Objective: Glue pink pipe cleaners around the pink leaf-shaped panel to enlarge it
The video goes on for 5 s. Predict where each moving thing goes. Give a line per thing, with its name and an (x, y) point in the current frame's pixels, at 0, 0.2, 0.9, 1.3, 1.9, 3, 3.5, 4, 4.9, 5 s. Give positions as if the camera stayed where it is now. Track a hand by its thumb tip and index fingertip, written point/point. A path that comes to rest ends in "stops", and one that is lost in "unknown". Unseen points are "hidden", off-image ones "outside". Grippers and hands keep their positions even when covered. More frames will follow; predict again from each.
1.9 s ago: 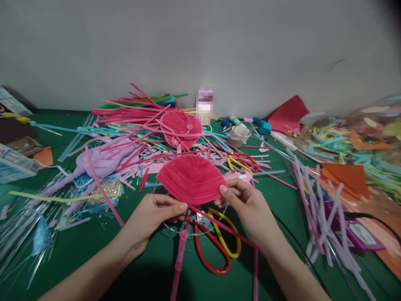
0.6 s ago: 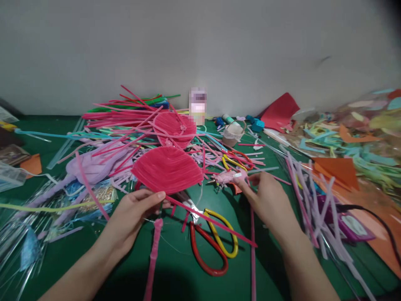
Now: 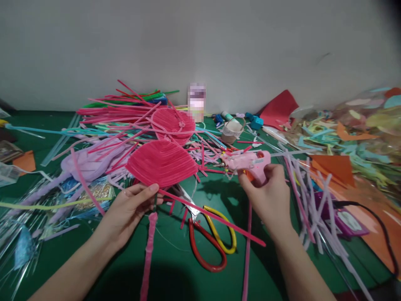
pink hot glue gun: (248, 162) (243, 168) (241, 170) (245, 170) (242, 170) (243, 170) (243, 170) (241, 170) (237, 169) (237, 170)
right hand: (238, 173)/(258, 172) (234, 179)/(254, 180) (236, 183)/(256, 182) (237, 181)/(256, 182) (236, 182)/(257, 183) (236, 182)/(255, 182) (236, 182)/(255, 183) (235, 183)/(255, 183) (232, 180)/(250, 178) (232, 179)/(247, 178)

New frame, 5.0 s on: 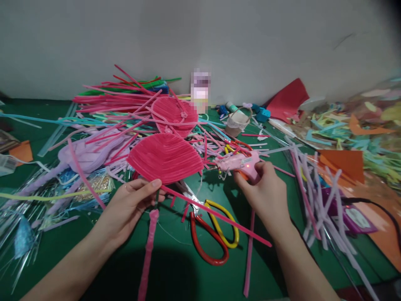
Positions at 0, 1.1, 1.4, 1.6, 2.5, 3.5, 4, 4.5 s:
pink leaf-shaped panel on a wire frame with handle: (165, 158) (168, 160) (170, 161) (171, 161) (171, 162) (174, 165) (177, 164) (168, 210)
hot pink pipe cleaner: (216, 214) (233, 187) (238, 181) (239, 180) (237, 177) (233, 174) (246, 158) (217, 153)
left hand: (164, 181)/(158, 190) (166, 185)/(160, 194) (168, 187)/(163, 195) (170, 188)/(164, 196) (167, 193)/(160, 198) (176, 192)/(172, 201) (184, 205)/(186, 197) (180, 196)/(181, 177)
right hand: (235, 173)/(252, 171) (218, 186)/(215, 181) (225, 180)/(223, 180) (226, 179)/(225, 179) (228, 176)/(225, 176) (190, 190)/(192, 200) (201, 183)/(202, 190) (194, 221)/(197, 215)

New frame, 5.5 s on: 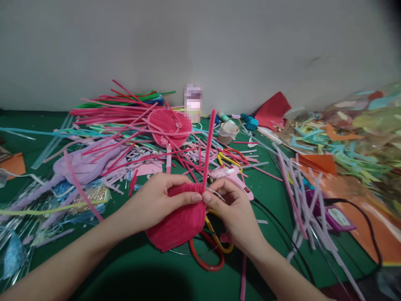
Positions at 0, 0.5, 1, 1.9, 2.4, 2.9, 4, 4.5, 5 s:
pink leaf-shaped panel on a wire frame with handle: (178, 219) (182, 222) (182, 222) (183, 224) (138, 199) (85, 156) (178, 201) (165, 181) (159, 175)
hot pink pipe cleaner: (208, 155) (208, 154) (208, 154) (183, 162) (133, 112) outside (259, 181) (226, 172) (214, 167)
left hand: (203, 195)/(194, 203) (203, 192)/(189, 207) (201, 193)/(188, 207) (201, 194)/(190, 209) (160, 166)/(161, 169) (86, 109)/(97, 114) (146, 198)/(159, 185) (153, 184)/(158, 172) (146, 182)/(150, 171)
right hand: (202, 193)/(208, 197) (207, 192)/(212, 189) (206, 191)/(207, 187) (202, 192)/(203, 188) (254, 181)/(238, 176) (199, 182)/(185, 175) (197, 176)/(185, 177) (183, 188)/(179, 184) unknown

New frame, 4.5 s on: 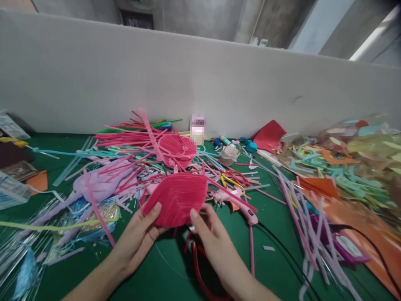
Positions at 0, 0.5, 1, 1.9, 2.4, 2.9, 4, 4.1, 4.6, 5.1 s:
pink leaf-shaped panel on a wire frame with handle: (175, 200) (169, 194) (164, 199) (168, 209) (174, 218) (186, 229) (184, 237) (185, 241) (177, 216) (154, 214)
hot pink pipe cleaner: (231, 193) (219, 188) (213, 207) (215, 214) (224, 243) (235, 266) (233, 274) (233, 275) (216, 265) (199, 274)
left hand: (165, 202)/(168, 191) (159, 201)/(161, 190) (153, 195)/(158, 183) (153, 199)/(159, 188) (134, 196)/(164, 193) (149, 200)/(171, 205) (164, 209)/(165, 213) (167, 213)/(167, 217) (163, 208)/(170, 199) (160, 210)/(164, 208)

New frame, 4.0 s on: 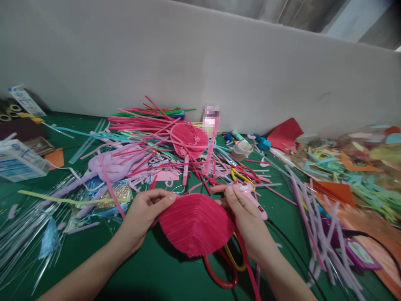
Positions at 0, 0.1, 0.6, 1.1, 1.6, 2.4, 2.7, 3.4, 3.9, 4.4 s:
pink leaf-shaped panel on a wire frame with handle: (197, 224) (198, 228) (190, 203) (169, 199) (170, 199) (172, 199) (178, 203) (182, 223) (184, 203) (164, 175)
scissors with red and yellow handles: (223, 259) (223, 259) (223, 259) (223, 259) (223, 259) (223, 259) (223, 259) (223, 259) (223, 259) (212, 235)
hot pink pipe cleaner: (248, 263) (247, 264) (231, 253) (216, 259) (213, 262) (214, 261) (211, 253) (213, 275) (216, 267) (209, 184)
left hand: (179, 195)/(179, 200) (181, 199)/(180, 203) (178, 194)/(183, 186) (176, 196)/(177, 194) (174, 192)/(176, 196) (174, 192)/(175, 192) (170, 189)/(174, 188) (177, 193)/(180, 191) (183, 205)/(185, 191) (161, 181)/(169, 182)
right hand: (225, 187)/(213, 191) (223, 187)/(211, 190) (226, 179)/(213, 173) (164, 197)/(170, 174) (164, 204)/(174, 173) (163, 211)/(172, 180) (217, 164)/(226, 154) (203, 181)/(195, 190) (217, 161)/(203, 168) (221, 277)/(211, 225)

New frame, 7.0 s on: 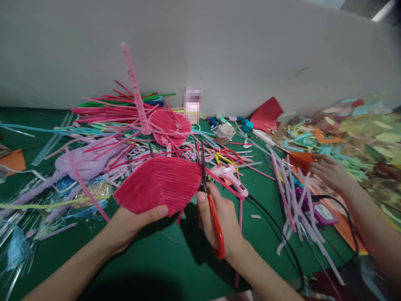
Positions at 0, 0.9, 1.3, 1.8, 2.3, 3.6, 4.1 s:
pink leaf-shaped panel on a wire frame with handle: (159, 186) (150, 182) (150, 182) (155, 190) (156, 190) (138, 176) (136, 183)
scissors with red and yellow handles: (210, 209) (197, 227) (190, 226) (193, 232) stops
left hand: (168, 202)/(166, 176) (156, 198)/(155, 176) (149, 194)/(147, 181) (151, 203)/(154, 181) (155, 192)/(155, 174) (124, 170)/(126, 162) (126, 175)/(129, 170)
right hand: (198, 192)/(195, 194) (188, 215)/(194, 205) (189, 228)/(190, 209) (201, 183)/(194, 191) (198, 181)/(192, 193) (191, 164)/(193, 165) (168, 150)/(168, 147)

